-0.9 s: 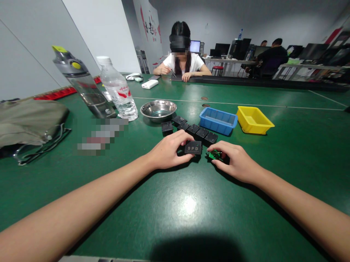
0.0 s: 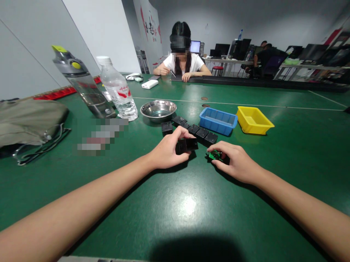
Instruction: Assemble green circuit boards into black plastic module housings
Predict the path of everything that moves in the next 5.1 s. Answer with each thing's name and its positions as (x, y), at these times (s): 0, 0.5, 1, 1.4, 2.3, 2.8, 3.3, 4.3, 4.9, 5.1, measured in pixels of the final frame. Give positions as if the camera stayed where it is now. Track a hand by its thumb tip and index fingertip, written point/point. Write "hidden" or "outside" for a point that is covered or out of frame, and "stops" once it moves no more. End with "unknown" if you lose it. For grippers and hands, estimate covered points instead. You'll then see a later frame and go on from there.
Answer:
left hand: (189, 153)/(189, 141) (189, 154)/(192, 143) (188, 155)/(191, 145) (188, 155)/(192, 145) (189, 156)/(192, 146) (188, 155)/(192, 146) (188, 156)/(193, 146) (190, 157)/(197, 146) stops

